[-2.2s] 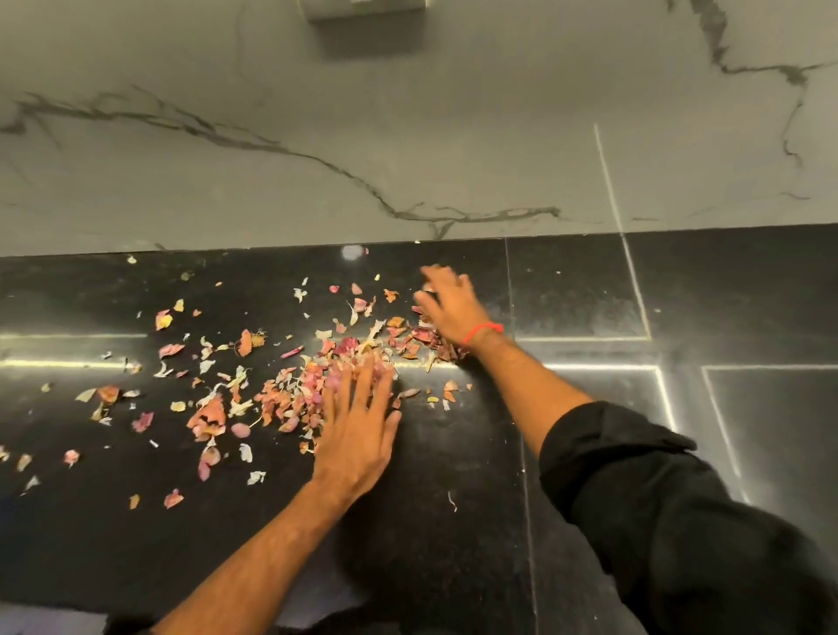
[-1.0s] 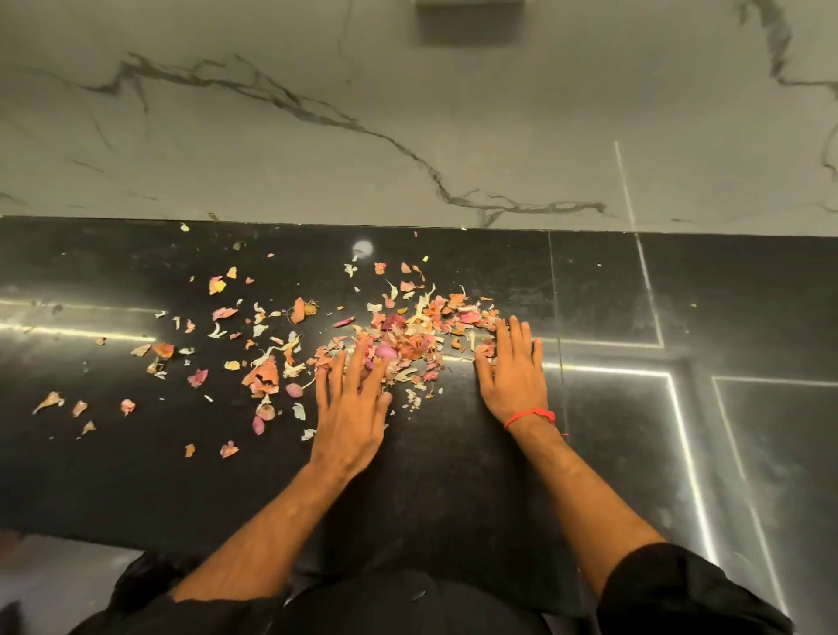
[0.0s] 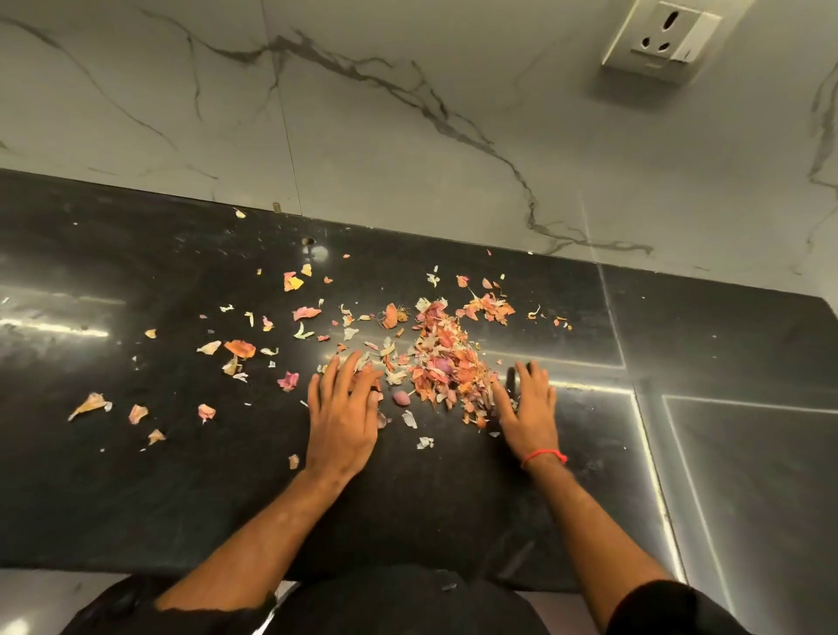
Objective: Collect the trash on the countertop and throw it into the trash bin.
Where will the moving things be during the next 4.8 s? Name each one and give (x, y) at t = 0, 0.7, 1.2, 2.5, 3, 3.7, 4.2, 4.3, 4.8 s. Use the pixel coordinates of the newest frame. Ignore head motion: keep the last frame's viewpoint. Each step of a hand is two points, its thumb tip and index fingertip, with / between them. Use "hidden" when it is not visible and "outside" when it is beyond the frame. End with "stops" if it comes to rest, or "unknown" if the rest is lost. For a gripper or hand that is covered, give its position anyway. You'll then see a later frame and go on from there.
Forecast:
pile of onion and garlic peels: (443, 360) (399, 354) (404, 349) (400, 361) (396, 367) (402, 363) (404, 353) (403, 353) (388, 350)
left hand: (367, 393)/(374, 373) (257, 441)/(260, 406) (212, 430)/(156, 420) (242, 375)/(198, 353) (298, 433)/(300, 422) (347, 443)/(352, 421) (330, 436)/(338, 405) (322, 414)/(333, 387) (322, 369)/(315, 327)
right hand: (498, 385)/(518, 364) (371, 397)/(394, 355) (343, 433)/(335, 399) (391, 433)/(424, 385) (413, 437)/(421, 418) (379, 444)/(376, 435) (356, 443)/(350, 422) (363, 424)/(359, 407) (377, 420)/(378, 395)

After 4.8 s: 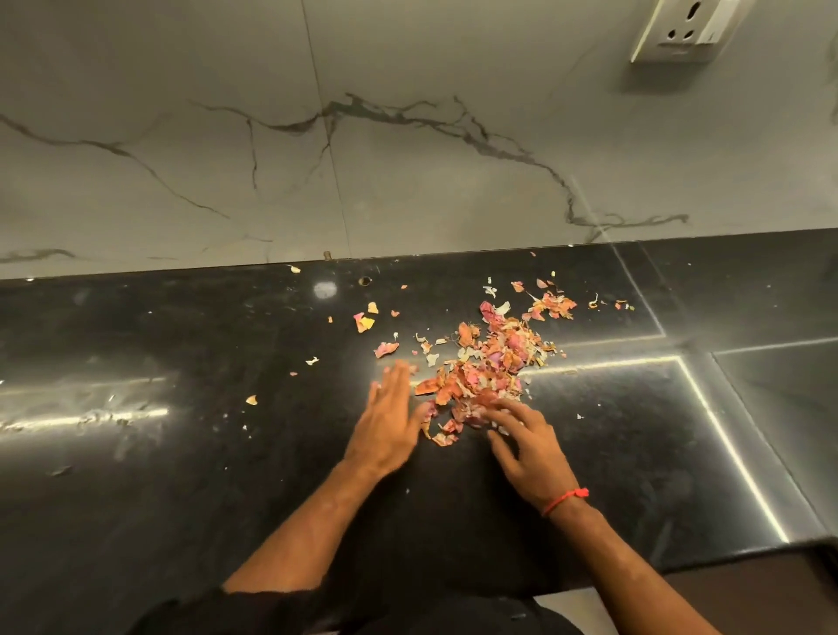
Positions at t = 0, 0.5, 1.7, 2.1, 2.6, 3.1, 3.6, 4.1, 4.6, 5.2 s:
left hand: (427, 398)/(405, 360) (292, 394)/(254, 389) (403, 378)/(397, 344) (308, 284)/(291, 268) (371, 321)/(365, 292) (409, 368)/(409, 338) (319, 403)/(329, 382) (436, 395)/(404, 362) (426, 338)/(406, 323) (500, 303)/(490, 285)
right hand: (492, 436)/(485, 412) (379, 505)/(368, 460) (404, 417)/(423, 371) (399, 418)/(412, 374) (400, 415)/(413, 375) (410, 413)/(417, 378) (378, 459)/(380, 415) (517, 402)/(560, 383) (590, 347)/(604, 326) (549, 310)/(544, 281)

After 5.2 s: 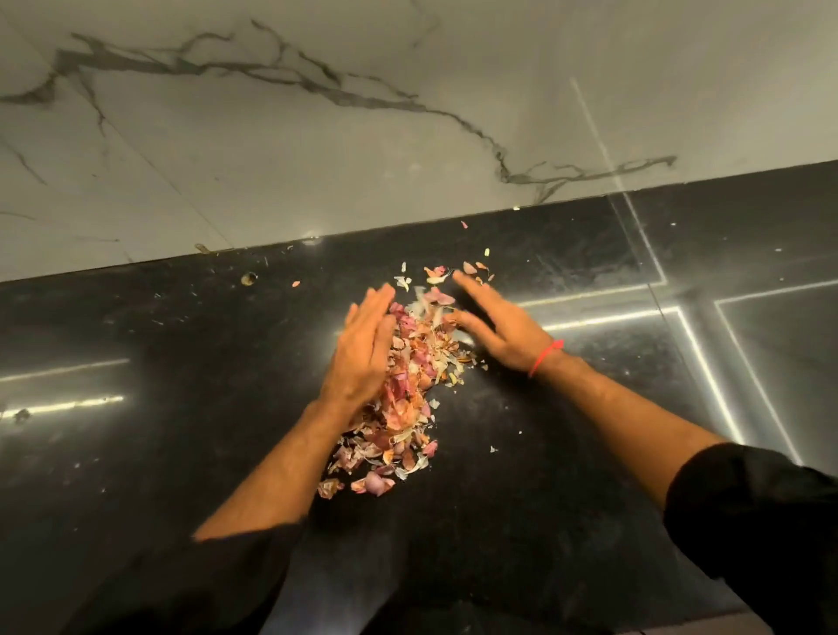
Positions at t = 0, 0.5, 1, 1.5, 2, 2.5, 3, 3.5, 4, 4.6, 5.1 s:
pile of onion and garlic peels: (406, 386) (400, 396) (388, 437) (384, 441) (384, 443) (384, 443) (385, 446) (377, 465) (377, 457) (379, 447) (367, 442)
left hand: (389, 316)/(387, 286) (432, 279)/(422, 256) (403, 386)/(418, 375) (320, 449)/(308, 415) (298, 419)/(300, 376) (301, 319)/(299, 306) (361, 358)/(360, 323) (339, 428)/(338, 418) (352, 451)/(354, 403) (364, 438)/(378, 404) (353, 421)/(367, 393)
right hand: (461, 316)/(459, 274) (438, 269)/(443, 240) (410, 383)/(399, 362) (434, 411)/(443, 375) (458, 393)/(437, 375) (415, 319)/(425, 280) (378, 340)/(373, 306) (412, 408)/(406, 397) (385, 455)/(398, 402) (381, 442)/(388, 396) (370, 421)/(364, 391)

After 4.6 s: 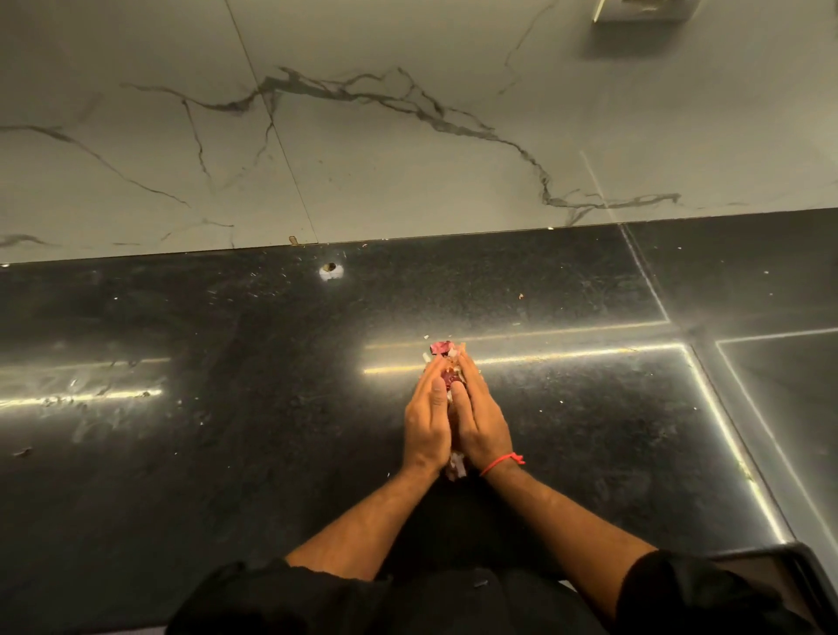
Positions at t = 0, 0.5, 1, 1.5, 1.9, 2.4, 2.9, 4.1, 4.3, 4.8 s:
pile of onion and garlic peels: (449, 390) (440, 386) (416, 392) (376, 417) (316, 500) outside outside outside outside outside
left hand: (440, 379)/(447, 359) (430, 366)/(440, 349) (407, 373)/(416, 352) (364, 392)/(372, 368) (293, 479)/(290, 452) outside outside outside outside outside
right hand: (455, 382)/(457, 351) (445, 366)/(437, 346) (423, 367)/(416, 349) (378, 387)/(369, 367) (306, 472)/(288, 455) outside outside outside outside outside

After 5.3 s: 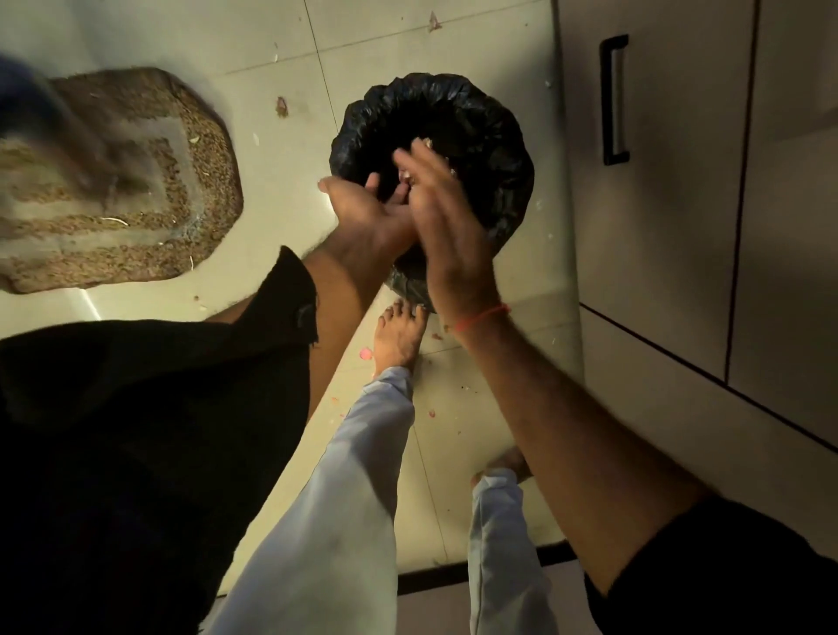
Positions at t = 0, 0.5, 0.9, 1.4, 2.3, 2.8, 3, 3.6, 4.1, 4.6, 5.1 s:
left hand: (341, 169)/(389, 164) (386, 177)/(415, 190) (439, 220)/(442, 243) unknown
right hand: (420, 196)/(403, 161) (460, 229)/(453, 214) (529, 284)/(524, 247) unknown

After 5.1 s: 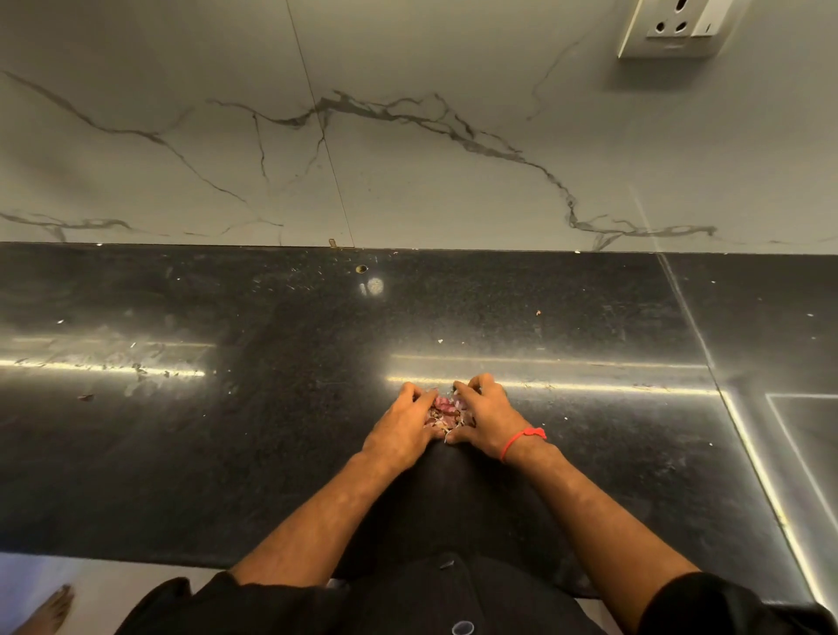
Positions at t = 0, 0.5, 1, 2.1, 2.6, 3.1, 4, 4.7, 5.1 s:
pile of onion and garlic peels: (448, 414) (447, 411) (360, 431) outside outside outside outside outside (446, 418)
left hand: (441, 431)/(436, 388) (431, 414)/(440, 402) (353, 448)/(352, 436) outside outside outside outside (402, 473)/(402, 459) (445, 422)/(434, 400)
right hand: (446, 439)/(459, 382) (444, 422)/(436, 404) (362, 454)/(352, 433) outside outside outside outside (479, 423)/(474, 410) (498, 406)/(490, 402)

